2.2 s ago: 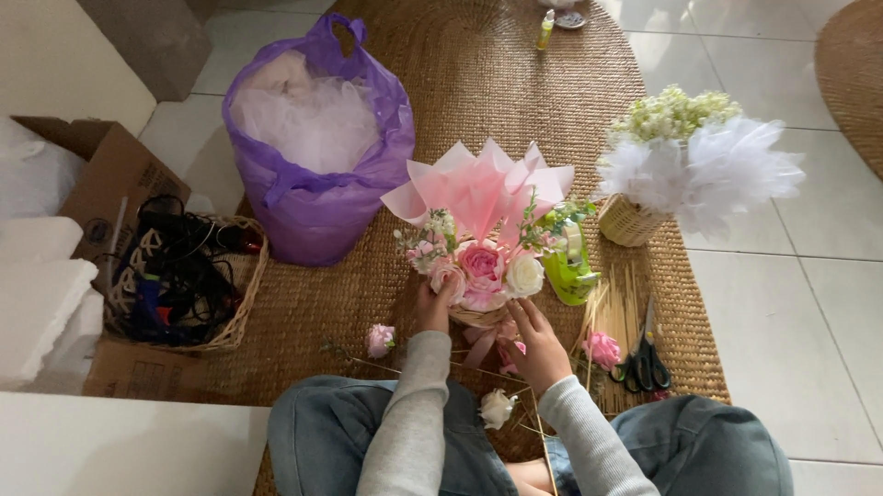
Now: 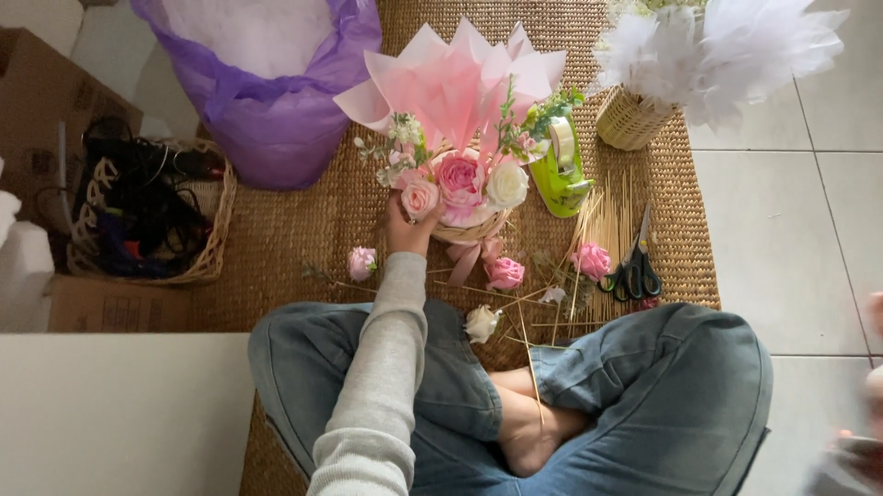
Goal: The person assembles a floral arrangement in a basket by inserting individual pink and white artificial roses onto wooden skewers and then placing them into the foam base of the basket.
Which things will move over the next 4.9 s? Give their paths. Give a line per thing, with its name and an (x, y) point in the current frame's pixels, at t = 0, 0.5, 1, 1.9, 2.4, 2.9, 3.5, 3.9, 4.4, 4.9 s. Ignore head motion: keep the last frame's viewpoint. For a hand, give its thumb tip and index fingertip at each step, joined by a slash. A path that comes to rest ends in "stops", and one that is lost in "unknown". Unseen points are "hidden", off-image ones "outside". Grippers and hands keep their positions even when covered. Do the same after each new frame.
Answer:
pale pink artificial rose: (419, 200) (413, 202) (345, 242) (520, 317) (520, 317) (520, 317) (511, 317) (521, 468) (485, 484) (469, 495)
red and black pliers: (861, 455) (461, 291) (476, 292) hidden hidden outside (666, 489) (592, 472) (570, 486) (557, 477)
left hand: (446, 208)/(400, 191) (435, 205)/(405, 191) (358, 241)/(347, 231) outside unknown
right hand: (833, 444)/(833, 428) (468, 288)/(472, 269) (484, 302)/(499, 295) outside unknown

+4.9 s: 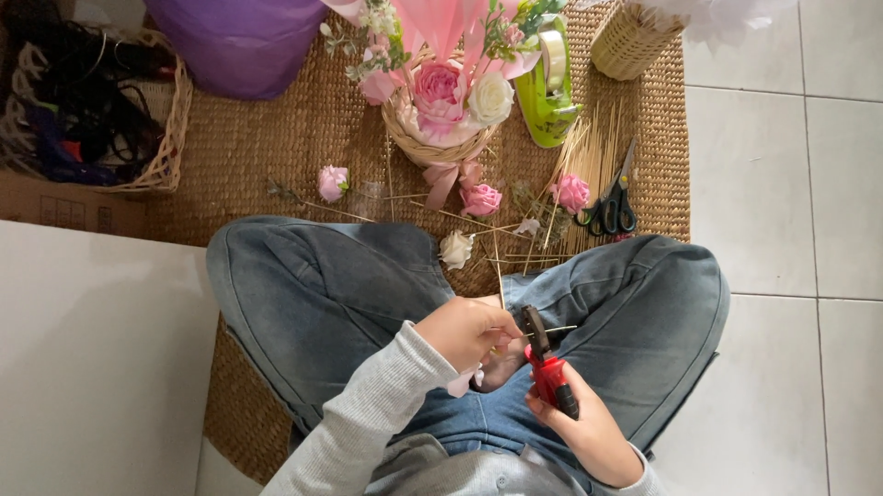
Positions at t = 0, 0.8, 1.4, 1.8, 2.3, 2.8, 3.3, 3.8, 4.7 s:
pale pink artificial rose: (464, 378) (478, 340) (490, 308) (455, 303) (453, 302) (453, 294) (458, 278) (509, 340) (470, 305)
red and black pliers: (546, 366) (555, 361) (546, 346) (518, 340) (516, 337) (532, 327) (541, 344) (531, 365) (532, 317)
left hand: (499, 337)/(515, 342) (536, 340)/(546, 311) (569, 379)/(576, 348) (568, 359)/(552, 352) (556, 341)/(550, 355) (561, 341)/(554, 340) (515, 292)/(531, 298) (524, 318)/(528, 300) (513, 294)/(481, 272)
right hand: (529, 400)/(528, 370) (538, 383)/(538, 369) (545, 413)/(561, 349) (517, 414)/(522, 381) (511, 396)/(520, 380) (508, 391)/(518, 383) (509, 438)/(524, 417) (499, 403)/(524, 401) (544, 407)/(531, 408)

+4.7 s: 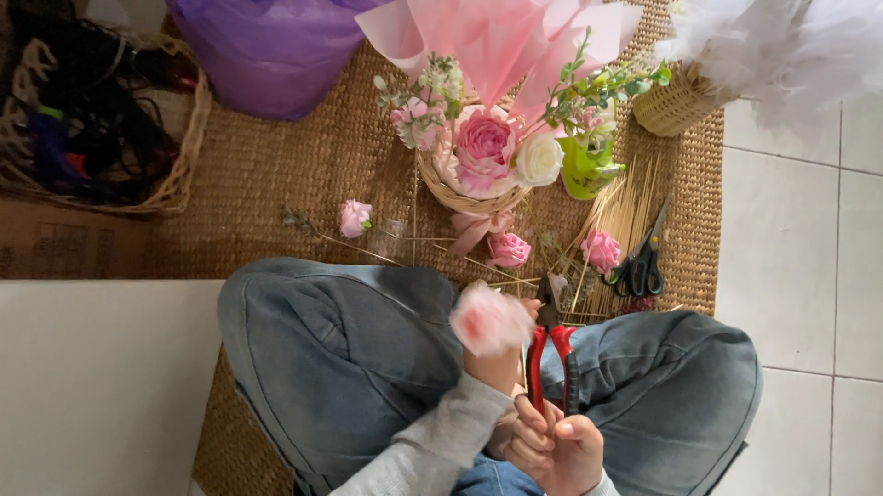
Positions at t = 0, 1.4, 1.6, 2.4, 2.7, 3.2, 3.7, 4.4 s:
pale pink artificial rose: (488, 321) (394, 162) (416, 169) (428, 168) (437, 166) (432, 177) (458, 169) (467, 171)
red and black pliers: (550, 338) (516, 367) (515, 354) (518, 352) (519, 351) (519, 350) (517, 342) (513, 340)
left hand: (532, 313)/(502, 288) (439, 174)/(433, 172) (442, 184)/(439, 177) (447, 178)/(443, 173) (448, 186)/(449, 180) (459, 184)/(413, 164) (467, 191)/(445, 166) (479, 189)/(465, 166)
right hand: (558, 431)/(543, 431) (540, 439)/(539, 427) (537, 429)/(539, 418) (543, 423)/(544, 417) (544, 425)/(546, 417) (543, 422)/(544, 416) (539, 418)/(541, 410) (538, 414)/(541, 408)

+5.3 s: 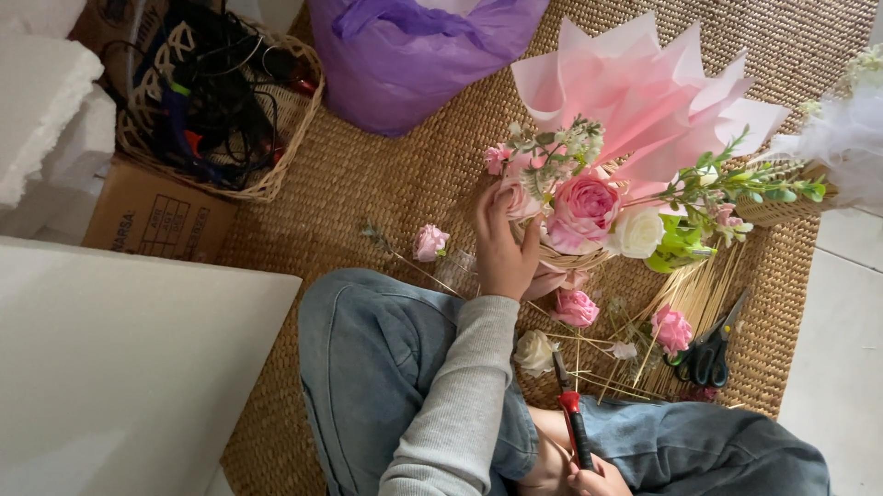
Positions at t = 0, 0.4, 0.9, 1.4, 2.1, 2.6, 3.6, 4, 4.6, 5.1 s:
pale pink artificial rose: (520, 198) (527, 202) (541, 205) (544, 202) (543, 211) (544, 216) (537, 221) (534, 227) (538, 217) (537, 217)
red and black pliers: (570, 402) (573, 403) (570, 400) (570, 401) (576, 371) stops
left hand: (536, 218)/(516, 190) (535, 219)/(531, 196) (541, 222)/(542, 204) (544, 221)/(535, 204) (544, 233)/(542, 211) (537, 237)/(537, 221) (537, 246)/(534, 223) (548, 249)/(512, 208) (543, 242)/(530, 213) (558, 242)/(521, 201)
right hand: (572, 479)/(575, 472) (573, 479)/(577, 473) (573, 475)/(578, 473) (573, 477)/(577, 471) (565, 297)/(575, 264) (565, 282)/(568, 266) (563, 284)/(568, 261) (563, 283)/(569, 259) (566, 279)/(572, 256) (573, 284)/(589, 257)

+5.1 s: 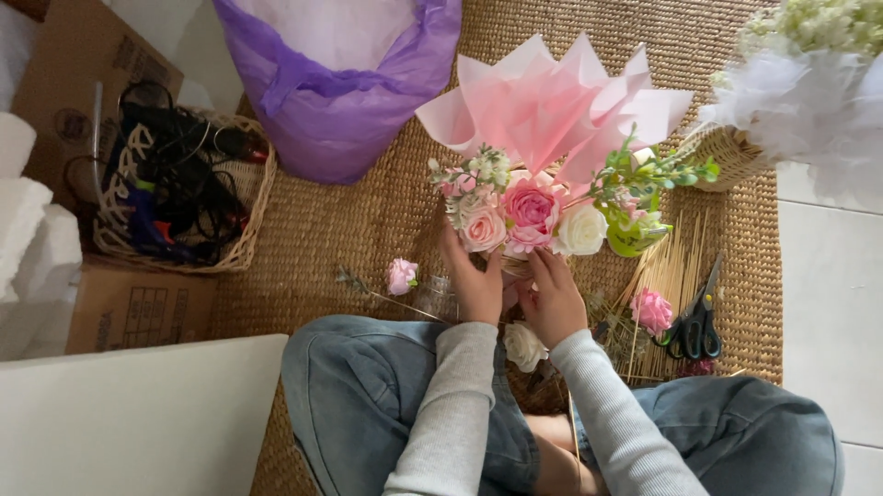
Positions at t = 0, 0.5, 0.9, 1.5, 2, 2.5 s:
white artificial rose: (581, 229) (591, 229) (587, 226) (598, 226) (585, 231) (621, 236)
left hand: (500, 249)/(454, 219) (548, 252)/(560, 222) (548, 254)/(559, 227) (553, 272)/(557, 252) (551, 275)/(560, 258) (548, 280)/(560, 252)
right hand: (527, 285)/(534, 257) (564, 241)/(599, 229) (569, 244)/(594, 227) (574, 235)/(609, 228) (554, 242)/(606, 215) (607, 238)/(643, 226)

